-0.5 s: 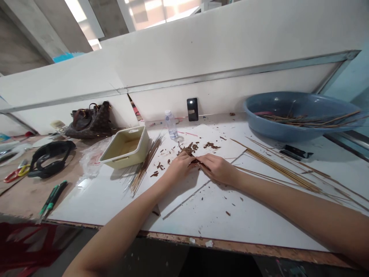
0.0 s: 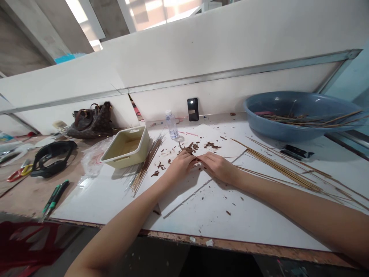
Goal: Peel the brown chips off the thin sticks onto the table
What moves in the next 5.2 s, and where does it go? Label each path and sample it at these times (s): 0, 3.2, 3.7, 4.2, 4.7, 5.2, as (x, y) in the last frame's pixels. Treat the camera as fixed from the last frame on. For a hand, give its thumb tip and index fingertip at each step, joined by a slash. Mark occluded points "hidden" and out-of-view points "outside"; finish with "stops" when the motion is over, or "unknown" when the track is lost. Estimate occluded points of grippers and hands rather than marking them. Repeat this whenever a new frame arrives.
thin stick with brown coating: (195, 158) (200, 164) (201, 165) (198, 170) (188, 182) (187, 188)
left hand: (197, 161)/(198, 163) (201, 166)/(203, 164) (202, 167)/(202, 165) (200, 170)/(196, 177) (189, 184)/(188, 194) (184, 195)/(183, 190)

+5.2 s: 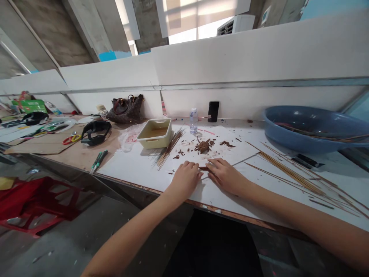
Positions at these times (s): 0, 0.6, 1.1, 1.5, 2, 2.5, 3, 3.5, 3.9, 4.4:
thin stick with brown coating: (203, 168) (204, 167) (201, 165) (204, 165) (204, 169) (204, 170) (203, 170) (203, 170) (197, 169) (196, 171)
left hand: (201, 173)/(199, 170) (204, 176)/(201, 163) (200, 174)/(201, 162) (205, 177)/(201, 162) (206, 181)/(204, 166) (207, 183)/(204, 168) (206, 182)/(202, 167) (206, 182)/(201, 167) (192, 172)/(190, 160) (191, 178)/(188, 169)
right hand: (209, 173)/(204, 166) (205, 177)/(200, 161) (197, 176)/(197, 161) (200, 180)/(202, 163) (200, 183)/(200, 166) (201, 188)/(201, 169) (202, 188)/(201, 168) (203, 188)/(202, 168) (195, 184)/(196, 165) (193, 191)/(197, 170)

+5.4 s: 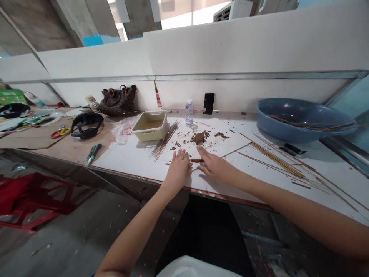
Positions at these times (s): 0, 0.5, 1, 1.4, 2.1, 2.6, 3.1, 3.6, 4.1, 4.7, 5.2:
left hand: (188, 163)/(189, 154) (196, 163)/(197, 153) (198, 162)/(199, 156) (200, 160)/(200, 160) (198, 159)/(198, 161) (200, 162)/(198, 164) (200, 161)/(199, 159) (199, 163)/(200, 161) (200, 163)/(201, 165) (199, 160)/(200, 159) (200, 160)/(199, 162)
right hand: (197, 166)/(194, 150) (201, 160)/(200, 160) (207, 159)/(201, 157) (202, 162)/(198, 157) stops

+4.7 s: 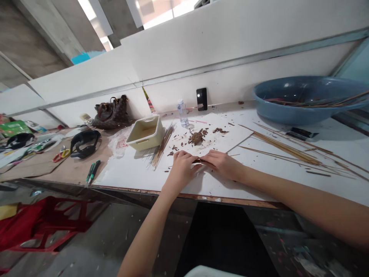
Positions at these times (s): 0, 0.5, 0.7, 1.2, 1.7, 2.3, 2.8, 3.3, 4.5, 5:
left hand: (199, 164)/(200, 162) (200, 164)/(200, 166) (201, 163)/(200, 167) (199, 163)/(199, 163) (200, 163)/(201, 162) (199, 161)/(202, 158) (199, 163)/(201, 160) (200, 164)/(200, 165) (200, 162)/(200, 171) (200, 162)/(200, 171)

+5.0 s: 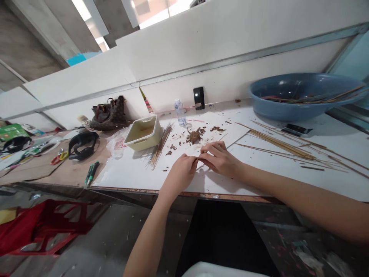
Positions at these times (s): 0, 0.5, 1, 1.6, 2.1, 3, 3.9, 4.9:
left hand: (197, 160)/(197, 169) (195, 160)/(195, 169) (191, 160)/(193, 167) (194, 163)/(197, 162) stops
right hand: (203, 159)/(198, 159) (204, 158)/(199, 157) (206, 153)/(207, 156) (200, 161)/(198, 159) (205, 159)/(201, 162) (201, 163)/(194, 159) (204, 164)/(197, 165) (205, 163)/(198, 164)

